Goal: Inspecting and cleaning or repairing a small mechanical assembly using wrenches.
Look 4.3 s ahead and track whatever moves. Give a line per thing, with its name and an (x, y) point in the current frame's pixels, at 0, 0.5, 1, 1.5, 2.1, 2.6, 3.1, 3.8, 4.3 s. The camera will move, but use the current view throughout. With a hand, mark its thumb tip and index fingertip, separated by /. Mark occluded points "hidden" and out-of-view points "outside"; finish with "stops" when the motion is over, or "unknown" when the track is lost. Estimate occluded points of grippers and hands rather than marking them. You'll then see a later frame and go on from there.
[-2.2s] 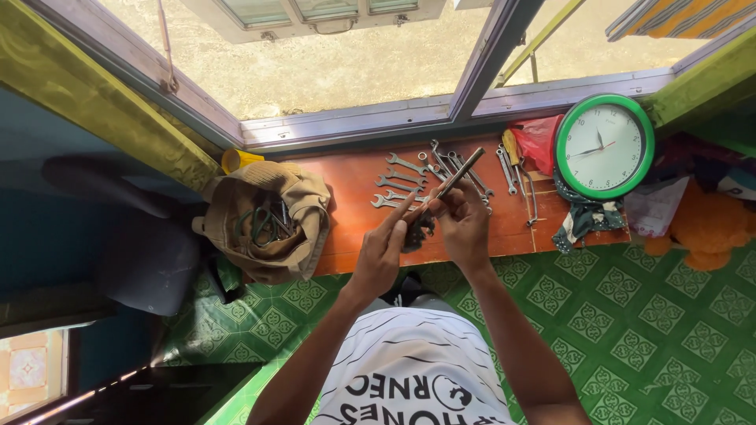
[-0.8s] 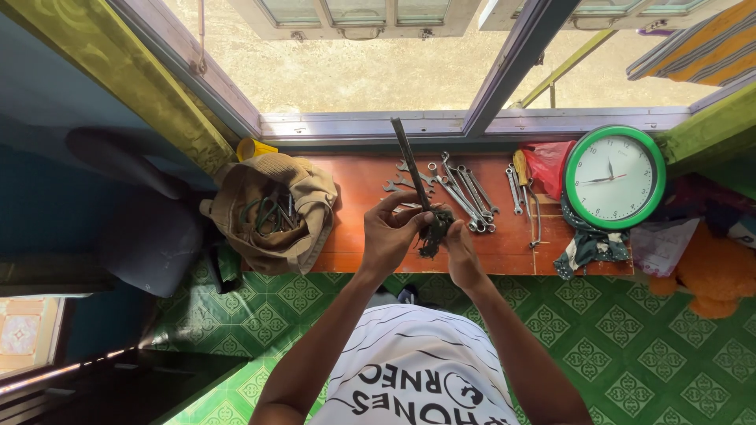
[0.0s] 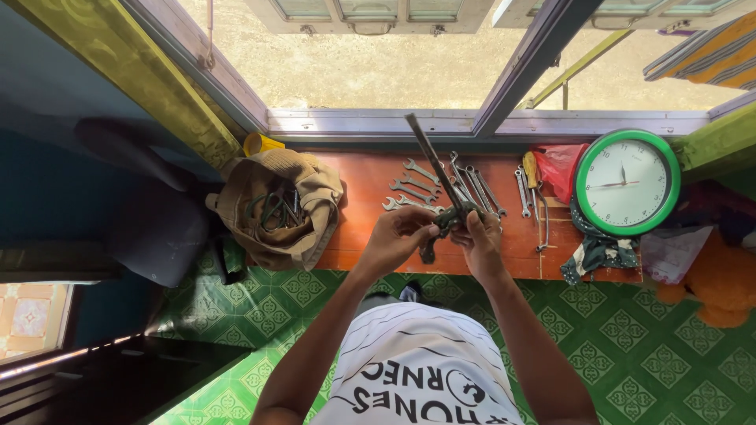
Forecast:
long metal wrench: (437, 169) (425, 191) (416, 175) (409, 183) (416, 191) (400, 190) (381, 195) (334, 201) (326, 195)
dark green dotted rag: (444, 227) (432, 219) (419, 198) (429, 211) (434, 209) (418, 210) (380, 187) (333, 188) (315, 183)
left hand: (435, 230)/(437, 221) (409, 207)/(408, 208) (401, 204)/(407, 202) (416, 208)/(414, 190) (418, 202)/(419, 184) (403, 202)/(407, 187) (367, 183)/(368, 163) (322, 181)/(319, 166) (311, 174)/(308, 167)
right hand: (476, 215)/(455, 224) (488, 212)/(461, 228) (451, 221)/(435, 215) (441, 224)/(425, 220) (437, 230)/(425, 236) (428, 228)/(421, 245) (392, 213)/(382, 217) (348, 215)/(338, 218) (333, 209)/(333, 213)

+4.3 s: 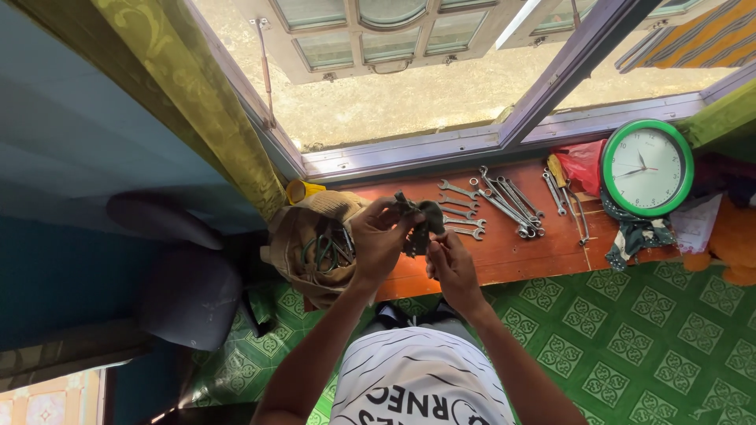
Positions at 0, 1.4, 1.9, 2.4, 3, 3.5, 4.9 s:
long metal wrench: (422, 231) (473, 198) (478, 191) (455, 193) (422, 192) (431, 197) (482, 192)
dark green dotted rag: (421, 222) (483, 176) (481, 175) (459, 193) (440, 204) (434, 194) (491, 177)
left hand: (415, 214)/(412, 208) (472, 185)/(463, 167) (479, 200)/(464, 170) (462, 194)/(451, 175) (428, 219)/(424, 190) (426, 222)/(427, 174) (484, 184)/(478, 164)
right hand: (434, 243)/(429, 247) (486, 212)/(486, 216) (486, 202)/(480, 196) (464, 211)/(456, 216) (445, 220)/(435, 232) (453, 228)/(444, 242) (493, 205)/(488, 206)

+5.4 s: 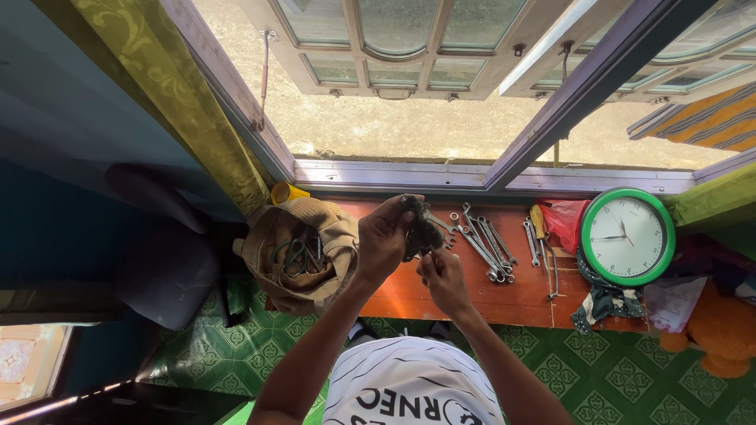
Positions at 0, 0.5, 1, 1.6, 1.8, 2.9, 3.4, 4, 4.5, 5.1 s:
long metal wrench: (421, 234) (403, 227) (386, 230) (369, 249) (378, 241) (397, 239) (425, 235) (435, 208) (429, 216) (428, 223)
dark green dotted rag: (419, 229) (407, 223) (386, 227) (362, 240) (380, 267) (366, 278) (396, 273) (398, 254) (397, 259) (364, 258)
left hand: (412, 213)/(419, 196) (394, 211)/(402, 201) (379, 215)/(391, 200) (356, 234)/(364, 220) (372, 256)/(382, 246) (362, 267)/(373, 272) (397, 262)/(395, 281) (408, 247)/(408, 256) (406, 250)/(401, 266) (372, 270)/(365, 242)
right hand: (422, 253)/(416, 258) (412, 246)/(406, 260) (395, 255)/(389, 269) (376, 275)/(373, 286) (381, 273)/(377, 281) (390, 251)/(395, 239) (413, 247)/(416, 238) (419, 234)/(425, 220) (410, 239)/(414, 227) (400, 237)/(400, 226)

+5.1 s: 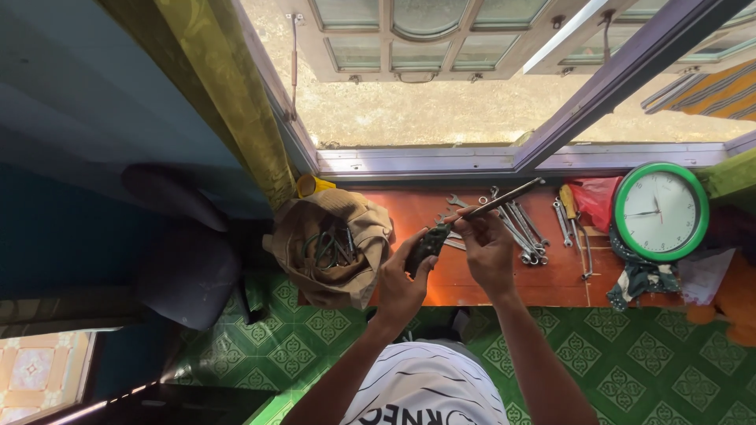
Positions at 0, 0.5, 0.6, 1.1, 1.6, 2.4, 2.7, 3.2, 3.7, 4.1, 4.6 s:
long metal wrench: (489, 207) (474, 233) (470, 235) (458, 235) (474, 219) (508, 203) (526, 204) (530, 203) (513, 215) (510, 238) (515, 243)
dark green dotted rag: (426, 246) (409, 265) (411, 260) (410, 260) (426, 262) (476, 264) (475, 240) (501, 250) (514, 236) (499, 221) (514, 234)
left hand: (436, 257)/(426, 230) (415, 271)/(413, 259) (413, 269)/(411, 263) (408, 268)/(409, 262) (436, 278)/(434, 265) (485, 257)/(482, 265) (473, 258)/(476, 248) (496, 260)/(502, 253) (507, 245)/(514, 229) (507, 225)/(504, 216) (526, 237)/(523, 230)
right hand: (460, 222)/(460, 211) (450, 244)/(456, 236) (448, 247)/(457, 238) (431, 258)/(437, 232) (450, 242)/(455, 232) (495, 226)/(489, 210) (507, 227)/(508, 217) (514, 235)/(512, 224) (524, 235)/(516, 230) (519, 256)/(518, 246) (529, 258)/(517, 263)

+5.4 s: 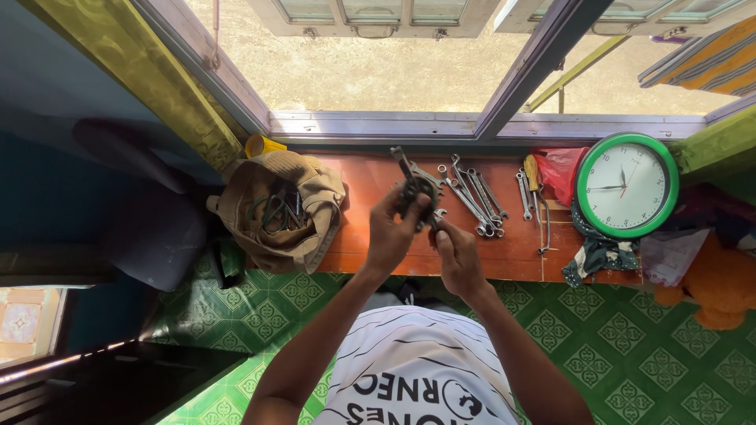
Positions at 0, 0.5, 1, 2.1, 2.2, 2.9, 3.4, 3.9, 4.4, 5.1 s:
long metal wrench: (417, 194) (410, 193) (476, 207) (450, 202) (453, 200) (441, 183) (375, 173) (369, 166) (358, 222) (392, 230)
dark green dotted rag: (417, 198) (420, 220) (423, 240) (414, 240) (413, 239) (382, 214) (335, 228) (311, 212) (344, 206) (377, 234)
left hand: (425, 199)/(428, 193) (423, 211)/(426, 213) (438, 240)/(434, 237) (427, 236)/(417, 235) (433, 241)/(423, 238) (378, 229)/(381, 205) (337, 226)/(339, 220) (308, 215)/(313, 209) (330, 212)/(343, 207) (356, 245)/(376, 214)
right hand: (440, 231)/(433, 241) (436, 228)/(426, 230) (467, 210)/(470, 201) (431, 221)/(435, 206) (436, 216)/(440, 203) (426, 195)/(430, 183) (350, 209)/(352, 185) (358, 199)/(353, 185) (365, 238)/(361, 246) (407, 242)/(387, 246)

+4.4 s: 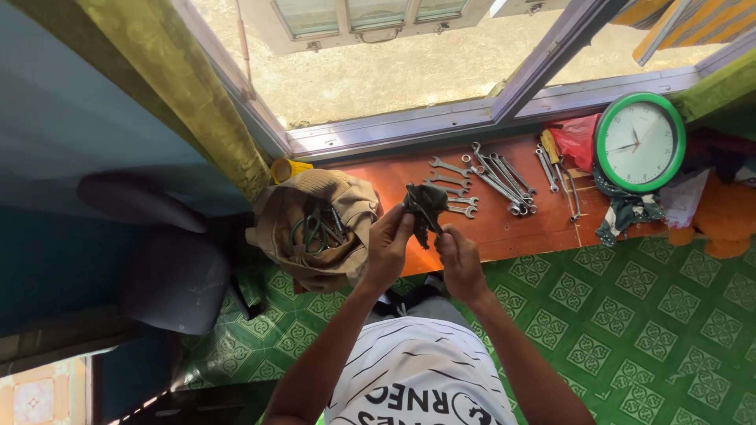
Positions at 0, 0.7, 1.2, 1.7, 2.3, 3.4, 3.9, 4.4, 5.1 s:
long metal wrench: (431, 221) (468, 222) (457, 209) (478, 188) (493, 185) (511, 204) (500, 207) (566, 167) (570, 173)
dark green dotted rag: (424, 208) (463, 228) (458, 214) (489, 201) (510, 198) (534, 189) (528, 194) (561, 217) (540, 228)
left hand: (412, 217)/(422, 209) (443, 243)/(458, 210) (454, 215)/(457, 196) (485, 200)/(486, 183) (506, 188)/(510, 183) (513, 171)/(534, 170) (511, 181)/(526, 173) (559, 198)/(558, 207) (556, 216)/(541, 235)
right hand: (444, 235)/(438, 244) (487, 230)/(466, 238) (454, 241)/(451, 242) (492, 229)/(486, 227) (507, 227)/(501, 243) (537, 228)/(539, 248) (520, 229)/(513, 230) (578, 193)/(567, 163) (561, 187)/(561, 176)

